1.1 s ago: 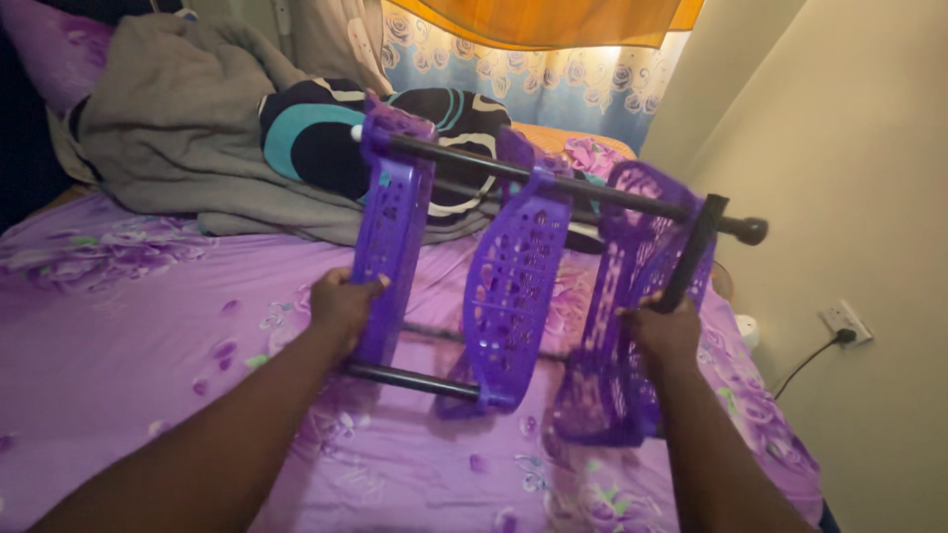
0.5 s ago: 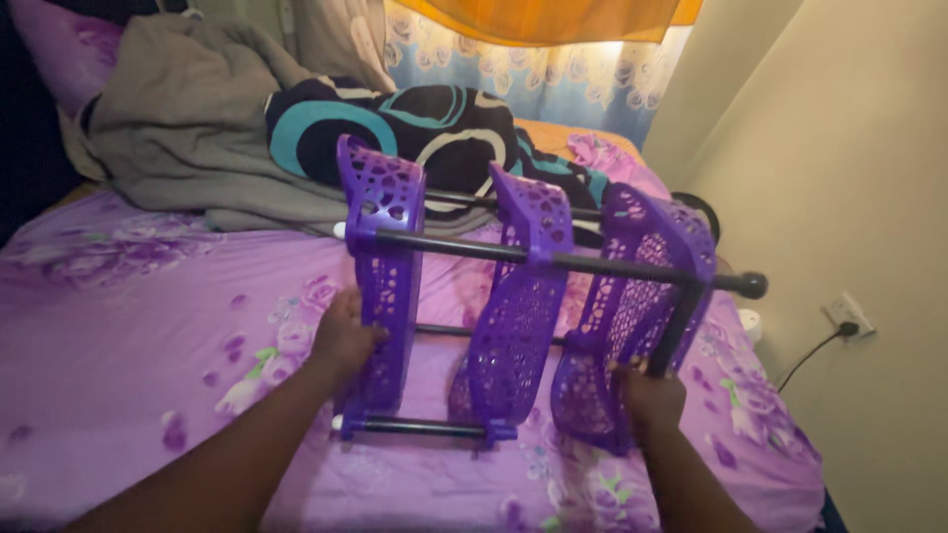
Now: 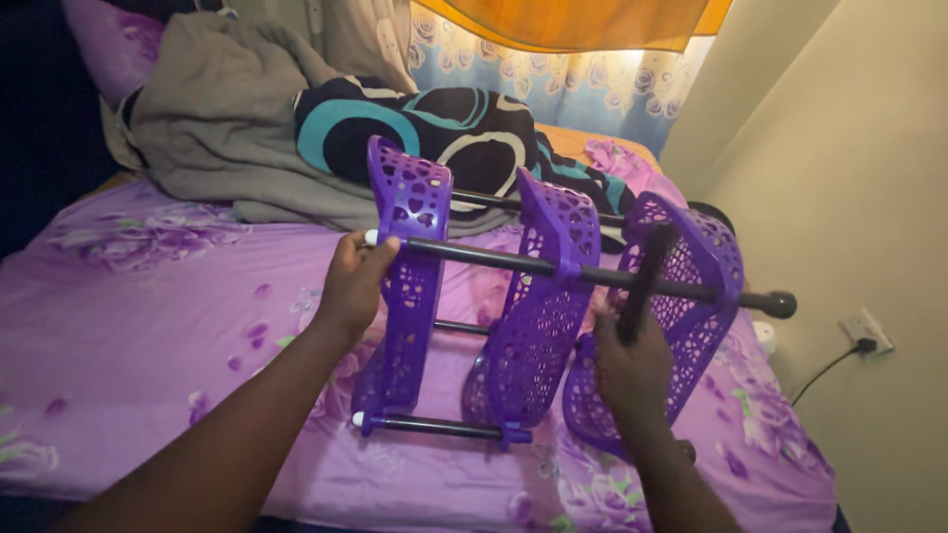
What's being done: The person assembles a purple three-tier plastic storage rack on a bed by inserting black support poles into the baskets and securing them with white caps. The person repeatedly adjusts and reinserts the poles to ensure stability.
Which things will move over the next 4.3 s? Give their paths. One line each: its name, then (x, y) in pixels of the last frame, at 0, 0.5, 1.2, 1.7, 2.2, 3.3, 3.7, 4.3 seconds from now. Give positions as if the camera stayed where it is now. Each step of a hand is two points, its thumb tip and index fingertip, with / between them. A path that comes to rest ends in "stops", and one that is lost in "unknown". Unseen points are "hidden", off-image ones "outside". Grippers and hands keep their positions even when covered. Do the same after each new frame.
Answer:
short black support pole: (644, 289) (455, 248) (434, 276) (451, 251) (446, 247) (550, 189) (551, 219) (564, 221)
left hand: (392, 245)/(383, 233) (404, 247)/(400, 260) (398, 246)/(392, 259) (393, 239)/(384, 251) (400, 234)/(383, 241) (502, 267)/(508, 258) (505, 299)/(502, 296) (506, 319)/(510, 301)
right hand: (597, 305)/(601, 316) (439, 277)/(453, 303) (454, 296)/(464, 282) (452, 292)/(468, 284) (448, 293)/(465, 278) (543, 230)/(560, 241) (549, 258)/(564, 273) (551, 265)/(561, 287)

